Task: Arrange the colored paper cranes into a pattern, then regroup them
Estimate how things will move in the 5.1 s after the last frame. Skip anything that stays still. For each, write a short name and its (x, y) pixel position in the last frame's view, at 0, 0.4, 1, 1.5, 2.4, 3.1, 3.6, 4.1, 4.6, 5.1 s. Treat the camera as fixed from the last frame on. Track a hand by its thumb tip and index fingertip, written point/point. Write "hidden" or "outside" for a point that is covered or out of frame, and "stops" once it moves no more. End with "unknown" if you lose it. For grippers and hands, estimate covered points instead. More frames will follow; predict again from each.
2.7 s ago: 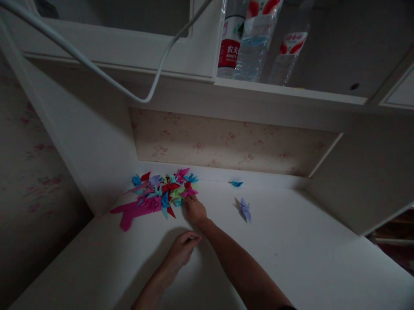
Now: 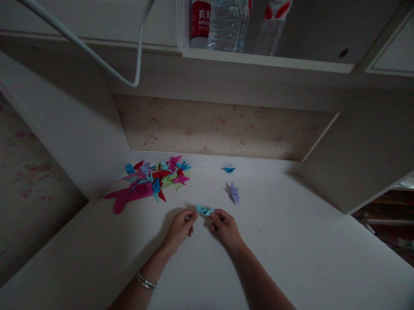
mint-teal paper crane: (204, 211) (204, 212) (205, 214) (230, 170) hidden (229, 174) stops
left hand: (199, 213)/(198, 215) (198, 213)/(198, 215) (199, 215)/(198, 218) (204, 221)/(205, 221) (204, 222)/(207, 226) (202, 222)/(206, 226) (202, 223)/(207, 226) (202, 223)/(206, 226) stops
right hand: (211, 213)/(210, 218) (211, 214)/(209, 218) (212, 215)/(210, 216) (238, 174)/(238, 176) unknown

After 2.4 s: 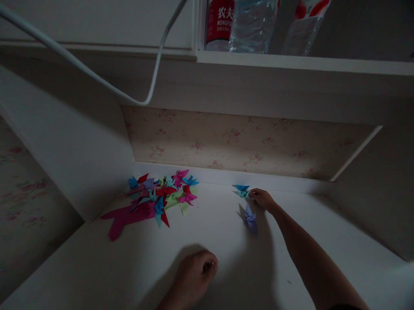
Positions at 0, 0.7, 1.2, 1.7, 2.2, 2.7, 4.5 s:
left hand: (215, 265)/(218, 270) (213, 264)/(218, 269) (213, 264)/(218, 269) (212, 266)/(218, 269) (212, 267)/(217, 269) (210, 269)/(216, 270) (188, 199)/(190, 191)

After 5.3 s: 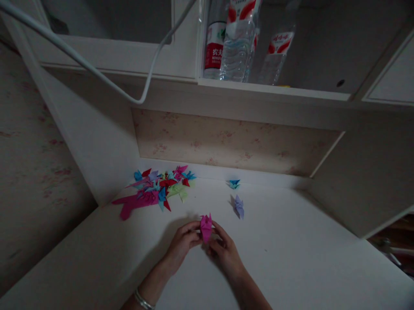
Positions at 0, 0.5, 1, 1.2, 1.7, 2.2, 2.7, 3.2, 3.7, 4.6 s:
magenta paper crane: (206, 227) (208, 229) (208, 229) (209, 231) (230, 234) (243, 224) stops
left hand: (203, 234)/(208, 223) (207, 234)/(209, 227) (206, 234)/(209, 229) (206, 229)/(208, 228) (229, 233)/(230, 237) (242, 223)/(244, 224) (242, 222)/(245, 222) (233, 229)/(232, 224) (189, 223)/(189, 224) (189, 224)/(190, 226)
right hand: (208, 239)/(209, 221) (210, 237)/(207, 226) (210, 237)/(207, 227) (211, 239)/(207, 228) (263, 231)/(260, 229) (264, 229)/(261, 228) (263, 230)/(260, 228) (263, 230)/(261, 228) (264, 231)/(262, 229) (189, 199)/(187, 198)

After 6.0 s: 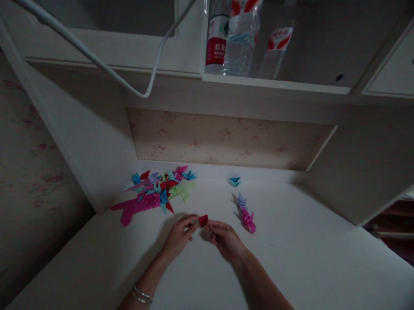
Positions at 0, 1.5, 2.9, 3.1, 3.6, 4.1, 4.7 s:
red paper crane: (203, 220) (203, 220) (203, 220) (204, 221) (213, 221) (242, 183) (237, 189)
left hand: (197, 224)/(200, 217) (198, 220)/(198, 222) (199, 221)/(198, 226) (200, 221)/(199, 226) (204, 228)/(203, 233) stops
right hand: (210, 228)/(207, 223) (212, 220)/(207, 222) (211, 222)/(207, 227) (212, 221)/(208, 226) (221, 216)/(218, 223) (247, 183)/(245, 186) (243, 186)/(241, 186)

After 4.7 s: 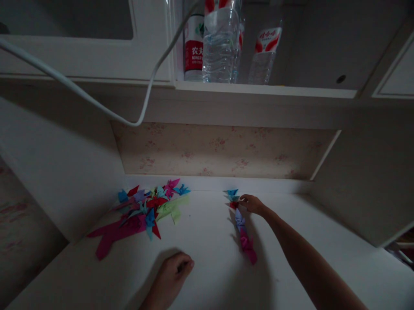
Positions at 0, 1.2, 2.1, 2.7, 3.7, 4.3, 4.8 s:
magenta paper crane: (247, 245) (245, 242) (245, 240) (242, 241) (241, 230) stops
left hand: (194, 261)/(193, 270) (195, 266)/(195, 274) (194, 265)/(195, 273) (195, 264)/(194, 274) (194, 265)/(194, 274) (193, 268)/(194, 275) (184, 267)/(188, 271)
right hand: (240, 201)/(239, 201) (246, 254)/(252, 237) (249, 248)/(248, 245) (251, 251)/(247, 246) (246, 239)/(245, 235) (262, 263)/(259, 253) (192, 242)/(191, 241)

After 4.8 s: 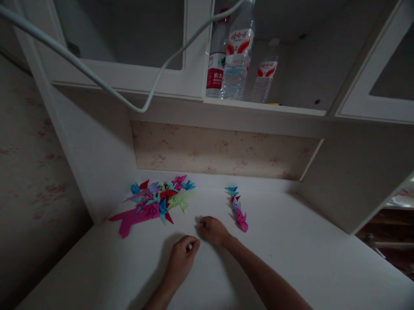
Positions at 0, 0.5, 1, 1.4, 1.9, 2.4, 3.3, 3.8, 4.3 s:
light green folded paper plane: (188, 195) (189, 195) (198, 200) (200, 203) (209, 210) (217, 257) (203, 236) stops
left hand: (199, 240)/(201, 245) (199, 243)/(201, 248) (199, 243)/(200, 250) (200, 240)/(200, 248) (199, 233)/(198, 241) (209, 243)/(206, 234) (199, 238)/(199, 230) (196, 230)/(194, 225) (198, 234)/(196, 234)
right hand: (201, 225)/(200, 225) (193, 201)/(195, 197) (205, 203)/(206, 200) (203, 205)/(205, 202) (213, 214)/(211, 216) (213, 243)/(211, 243) (216, 235)/(210, 237) (217, 233)/(215, 235) (217, 235)/(215, 240)

